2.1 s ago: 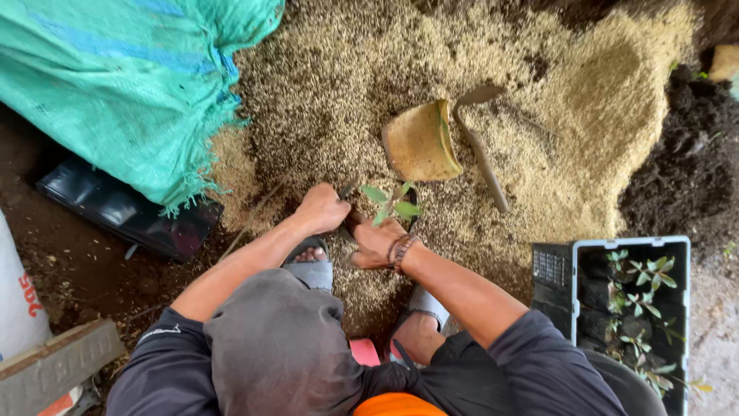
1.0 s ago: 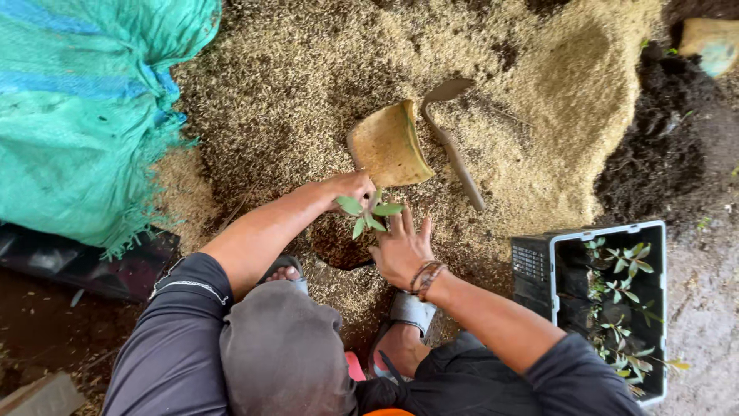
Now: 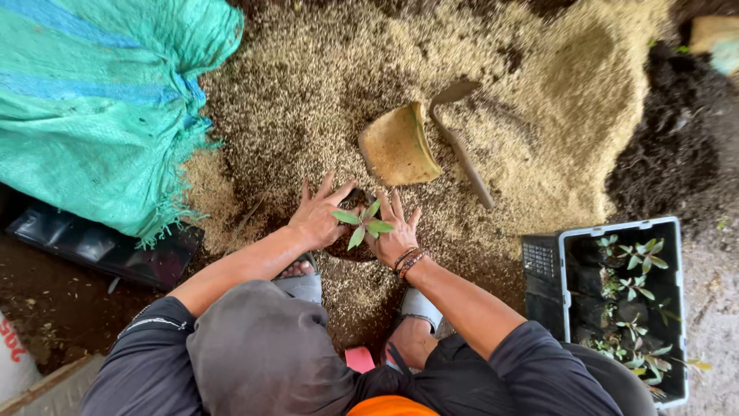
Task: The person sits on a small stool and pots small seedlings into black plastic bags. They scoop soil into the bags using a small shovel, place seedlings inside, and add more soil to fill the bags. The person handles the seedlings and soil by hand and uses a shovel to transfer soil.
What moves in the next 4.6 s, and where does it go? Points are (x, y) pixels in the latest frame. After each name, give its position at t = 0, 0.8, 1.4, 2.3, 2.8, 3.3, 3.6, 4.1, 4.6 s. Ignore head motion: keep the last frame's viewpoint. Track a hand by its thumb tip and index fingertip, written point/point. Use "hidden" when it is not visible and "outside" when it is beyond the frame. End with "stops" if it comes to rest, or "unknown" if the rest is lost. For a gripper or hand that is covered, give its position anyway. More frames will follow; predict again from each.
left hand: (348, 233)/(364, 218) (294, 163)/(288, 163) (309, 130)/(305, 127) (337, 212)/(342, 203) (323, 206)/(308, 209) (326, 200)/(314, 189) (336, 222)/(343, 190) (294, 192)/(276, 179) (303, 187)/(297, 174)
right hand: (366, 236)/(363, 221) (330, 128)/(333, 110) (325, 119)/(320, 121) (355, 182)/(342, 188) (384, 212)/(385, 208) (401, 180)/(406, 190) (368, 155)/(378, 137) (288, 155)/(267, 107) (343, 161)/(330, 147)

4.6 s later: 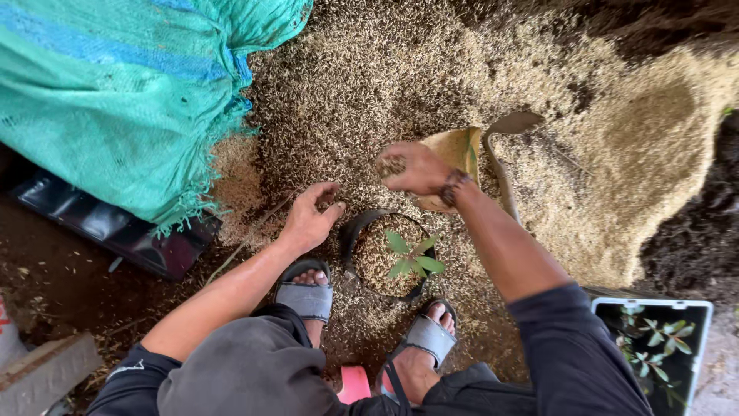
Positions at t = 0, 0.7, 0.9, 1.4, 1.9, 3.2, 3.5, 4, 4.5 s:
black plastic bag with potted seedling: (386, 255) (384, 251) (387, 247) (386, 251) (390, 252) (388, 250) (383, 243) (434, 249) outside
left hand: (343, 206)/(338, 188) (360, 250)/(378, 235) (356, 266)/(372, 254) (363, 242)/(362, 208) (378, 239)/(371, 205) (358, 249)/(337, 249) (339, 237)/(333, 232) (413, 220)/(390, 217) outside/(701, 406)
right hand: (390, 187)/(379, 167) (403, 244)/(404, 228) (405, 257)/(398, 244) (422, 245)/(424, 258) (415, 255)/(413, 239) (417, 266)/(422, 274) (415, 274)/(417, 278) (433, 293)/(443, 291) outside

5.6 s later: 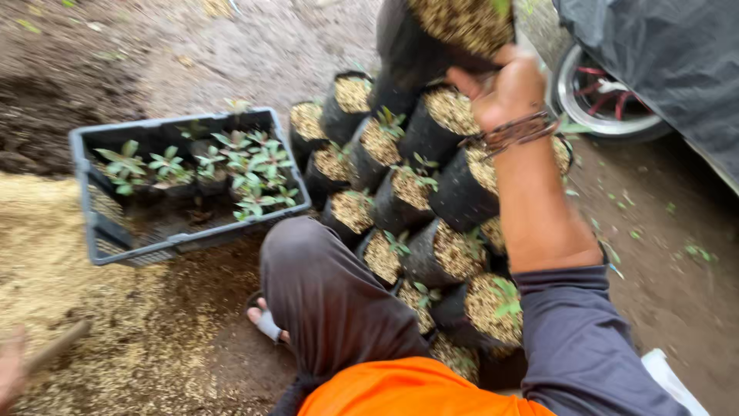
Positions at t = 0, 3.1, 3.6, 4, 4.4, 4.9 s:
black plastic bag with potted seedling: (448, 29) (563, 220) hidden hidden hidden hidden
right hand: (501, 48)/(483, 30) (378, 29)/(371, 29) (37, 321)/(20, 315) outside outside outside

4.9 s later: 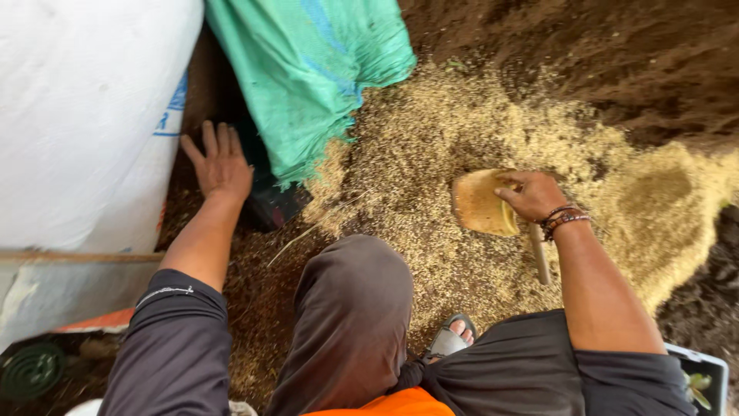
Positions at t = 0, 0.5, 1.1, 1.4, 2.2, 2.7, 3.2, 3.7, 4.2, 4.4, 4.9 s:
tan plastic scoop: (485, 202) (492, 201) (496, 204) (502, 211) (575, 250) stops
black plastic planting bag: hidden (261, 180) (261, 180) (259, 181) (592, 122) (584, 135) (541, 107) (550, 156) (526, 159) (520, 169) (541, 147)
left hand: (251, 165)/(231, 130) (246, 160)/(243, 157) (251, 156)/(244, 157) (229, 162)/(216, 159) (589, 100)/(597, 98) (577, 118)/(591, 113) (513, 90)/(517, 94) (542, 142)/(515, 141) (524, 147)/(512, 151) (528, 165)/(516, 163) (498, 147)/(503, 125)
right hand: (499, 191)/(500, 178) (506, 195)/(506, 184) (512, 196)/(514, 186) (511, 193)/(510, 185) (595, 175)/(544, 168) (597, 166)/(575, 157) (573, 153)/(575, 150) (556, 159)/(558, 142) (542, 159)/(548, 163) (525, 172)/(535, 157) (570, 159)/(571, 161)

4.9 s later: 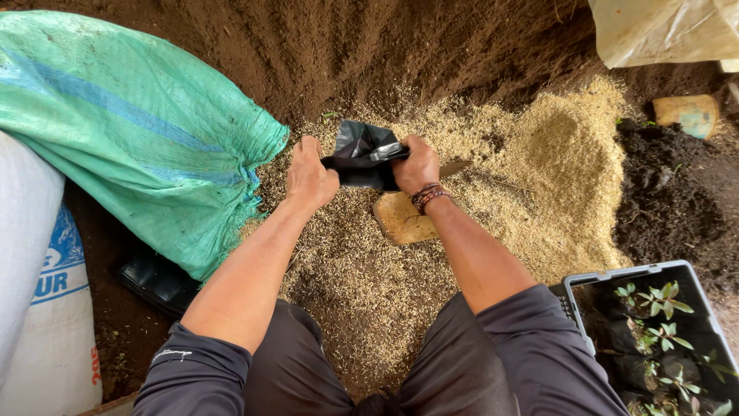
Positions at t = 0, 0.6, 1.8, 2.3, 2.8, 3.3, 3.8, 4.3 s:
black plastic planting bag: (365, 157) (358, 151) (343, 213) (357, 190) (344, 172) (372, 198) (366, 203) (390, 197)
left hand: (328, 174)/(320, 157) (341, 176)/(310, 141) (345, 179)/(343, 180) (341, 164)/(325, 164) (323, 155)/(332, 155) (337, 170)/(330, 165) (340, 168)/(333, 180) (378, 222)/(381, 197)
right hand: (398, 155)/(400, 156) (402, 149)/(406, 156) (347, 200)/(369, 203) (379, 169)/(388, 187) (401, 169)/(401, 164) (384, 172)/(387, 176) (381, 169)/(393, 184) (400, 166)/(409, 185)

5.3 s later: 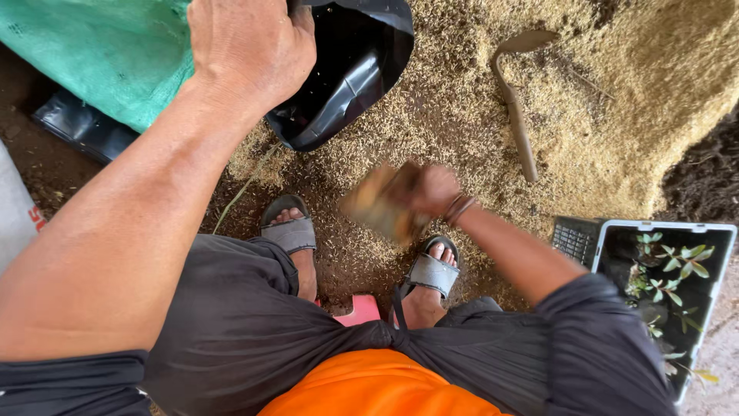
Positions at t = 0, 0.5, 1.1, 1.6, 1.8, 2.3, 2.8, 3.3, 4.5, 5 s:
tan plastic scoop: (385, 203) (405, 103) (319, 84) (317, 1) (306, 68) (373, 118) (400, 185) (513, 137) (412, 21) (274, 48)
black plastic planting bag: (341, 69) (330, 56) outside outside outside (298, 89) (324, 118) (335, 111) (358, 111) (329, 134)
left hand: (300, 9)/outside outside outside outside outside (262, 46)/(258, 43) (294, 98)/(290, 106) (326, 98)/(325, 104) (342, 108)/(343, 115) (325, 109)/(319, 118)
right hand: (405, 202)/(410, 181) (415, 110)/(435, 109) (377, 82)/(398, 84) (394, 33)/(417, 32) (379, 95)/(389, 79) (396, 155)/(402, 149) (413, 177)/(429, 179) (517, 165)/(514, 170) (478, 84)/(471, 86) (382, 98)/(393, 56)

